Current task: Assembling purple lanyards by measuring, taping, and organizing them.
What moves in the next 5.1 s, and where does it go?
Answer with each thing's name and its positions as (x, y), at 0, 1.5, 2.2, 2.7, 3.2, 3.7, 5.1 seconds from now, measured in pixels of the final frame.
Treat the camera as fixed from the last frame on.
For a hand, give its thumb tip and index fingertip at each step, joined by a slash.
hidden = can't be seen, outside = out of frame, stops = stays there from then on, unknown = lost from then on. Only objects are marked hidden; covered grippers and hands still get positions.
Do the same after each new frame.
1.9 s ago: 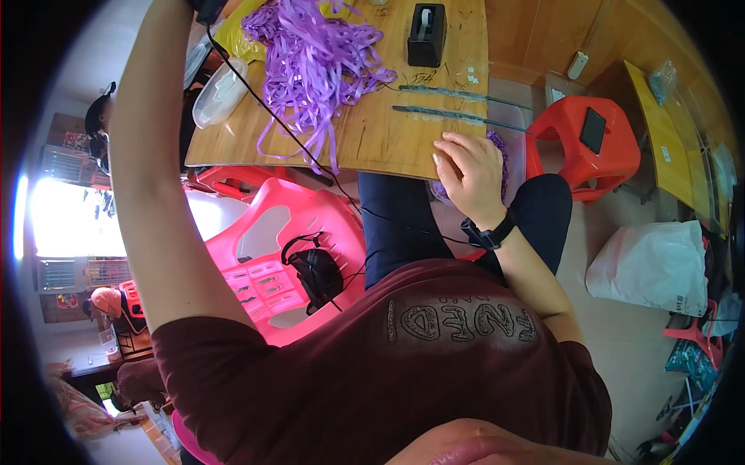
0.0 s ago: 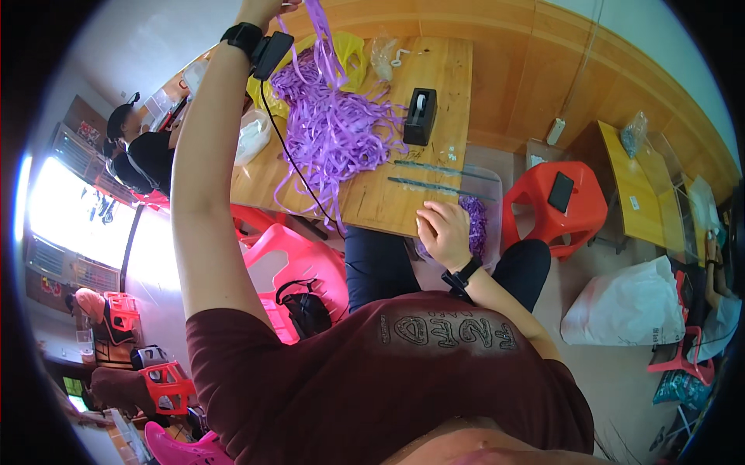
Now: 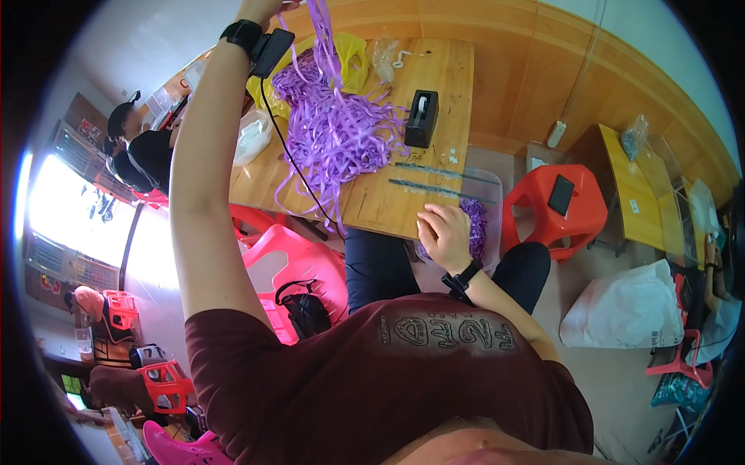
purple lanyard ribbon: (324, 35) (416, 171) (452, 229) (436, 221) (475, 195) (506, 222) (467, 229)
left hand: outside (365, 7)/(374, 15) (332, 185)/(329, 163) (379, 145)/(385, 106) (440, 217)/(446, 203) (491, 233)/(490, 231) (466, 190)/(476, 179)
right hand: (423, 225)/(423, 217) (425, 227)/(426, 212) (459, 204)/(451, 213) (441, 217)/(438, 219) (502, 201)/(503, 192) (512, 208)/(505, 196) (468, 233)/(457, 236)

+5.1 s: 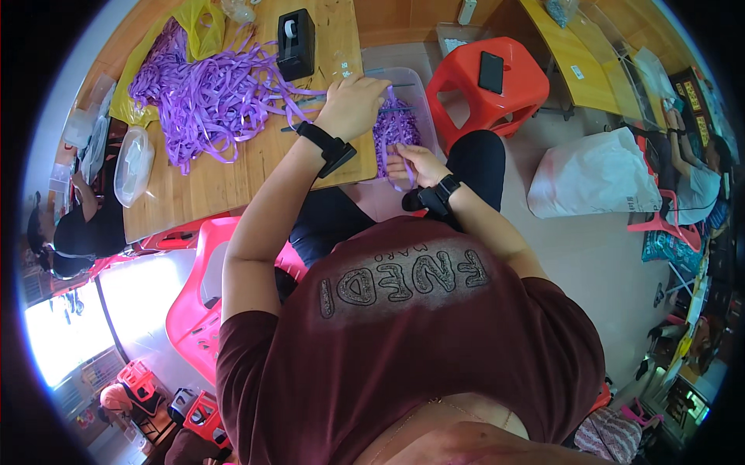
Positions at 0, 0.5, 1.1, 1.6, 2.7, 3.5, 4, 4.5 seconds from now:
purple lanyard ribbon: (396, 142) (407, 155) (398, 145) (397, 145) (394, 142) (400, 169) (387, 76) (390, 101)
left hand: (379, 102)/(387, 85) (411, 136)/(419, 117) (398, 205)/(391, 199) (394, 194)/(395, 190) (401, 194)/(396, 197) (400, 249)/(401, 245) (349, 101)/(355, 75) (379, 91)/(384, 81)
right hand: (399, 145)/(387, 151) (408, 175)/(398, 199) (404, 174)/(396, 180) (388, 204)/(393, 214) (385, 106)/(379, 110) (404, 139)/(401, 134) (383, 56)/(378, 49) (387, 96)/(385, 106)

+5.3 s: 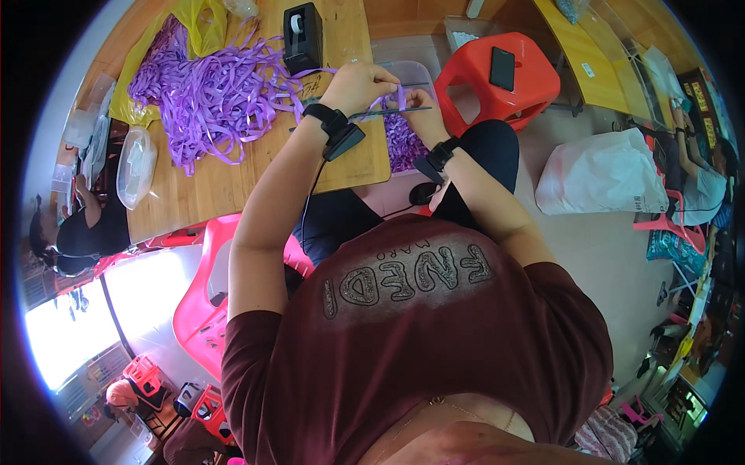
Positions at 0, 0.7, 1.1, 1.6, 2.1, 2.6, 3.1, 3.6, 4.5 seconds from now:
purple lanyard ribbon: (402, 99) (412, 132) (409, 131) (409, 133) (409, 116) (411, 131) (406, 107) (401, 86) (404, 98)
right hand: (394, 106)/(397, 100) (419, 186)/(410, 179) (417, 185)/(406, 180) (415, 189)/(406, 182) (422, 159)/(415, 143) (422, 183)/(411, 184) (425, 146)/(410, 125) (397, 66)/(390, 56) (405, 110)/(398, 107)

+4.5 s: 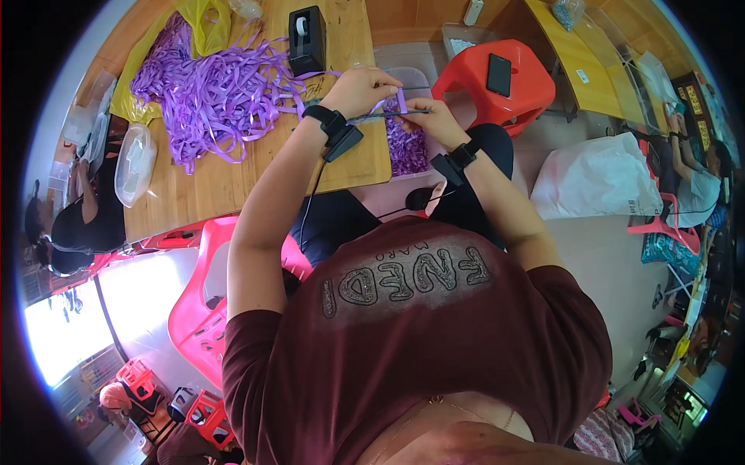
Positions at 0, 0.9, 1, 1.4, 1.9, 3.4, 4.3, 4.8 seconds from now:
piece of clear tape: hidden hidden hidden (305, 30) (314, 59) (404, 95) hidden hidden
left hand: (393, 91)/(396, 86) (404, 119)/(403, 127) (404, 119)/(403, 128) (404, 124)/(409, 131) (400, 131)/(403, 137) (399, 121)/(404, 125) (400, 123)/(404, 116) (397, 123)/(403, 124)
right hand: (402, 114)/(396, 111) (401, 99)/(397, 108) (363, 64)/(359, 70) (304, 40)/(311, 45) (314, 65)/(320, 72) (408, 99)/(413, 93) (422, 78)/(416, 77) (422, 94)/(411, 101)

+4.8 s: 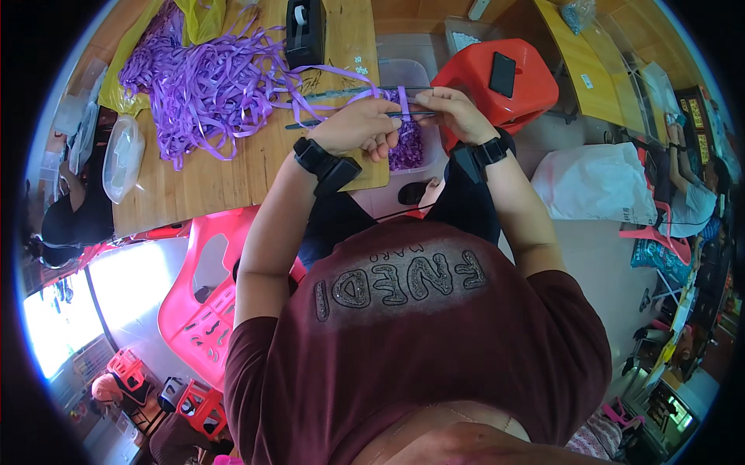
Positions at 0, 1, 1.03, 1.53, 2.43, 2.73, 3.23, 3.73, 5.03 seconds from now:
purple lanyard ribbon: (343, 86) (343, 86) (343, 86) (343, 86) (343, 86) (343, 86) (343, 86) (361, 97) (344, 109)
left hand: (398, 123)/(403, 123) (396, 123)/(401, 126) (397, 124)/(402, 127) (399, 124)/(402, 125) (398, 125)/(403, 118) (399, 124)/(404, 116) (394, 124)/(402, 122) (363, 120)/(364, 114) (299, 107)/(304, 97)
right hand: (426, 92)/(413, 99) (408, 89)/(393, 96) (405, 90)/(393, 97) (408, 104)/(406, 93) (422, 96)/(421, 102) (416, 98)/(410, 102) (408, 95)/(395, 95) (439, 105)/(442, 96) (383, 117)/(382, 110)

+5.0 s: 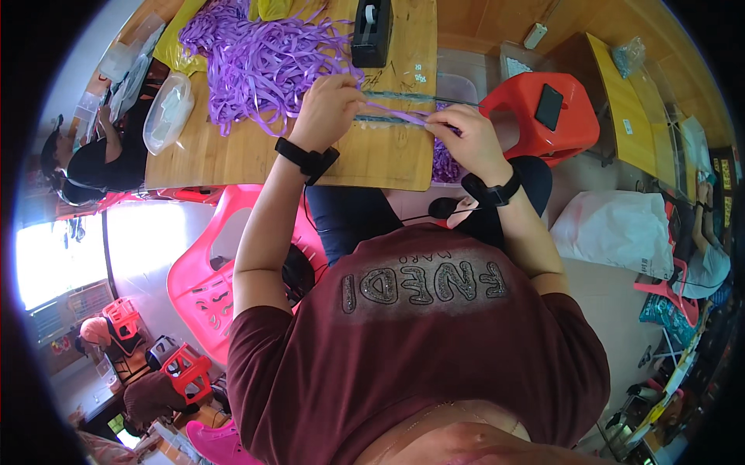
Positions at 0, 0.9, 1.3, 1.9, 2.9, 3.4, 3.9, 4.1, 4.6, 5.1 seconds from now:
purple lanyard ribbon: (396, 113) (499, 123) (511, 118) (515, 120) (458, 113) (454, 146) (446, 147) (449, 144) (447, 153) (449, 160)
left hand: (358, 100)/(364, 92) (477, 119)/(472, 112) (514, 116)/(508, 112) (508, 121)/(511, 117) (450, 113)/(462, 97) (452, 113)/(459, 96) (454, 227)/(457, 218) (444, 186)/(440, 182) (428, 206)/(428, 205) (441, 207)/(435, 203)
right hand: (436, 126)/(436, 120) (534, 126)/(531, 121) (517, 127)/(531, 91) (522, 111)/(515, 97) (452, 118)/(442, 115) (448, 178)/(439, 181) (432, 200)/(425, 205) (432, 203)/(423, 206) (435, 198)/(432, 204) (428, 223)/(429, 226)

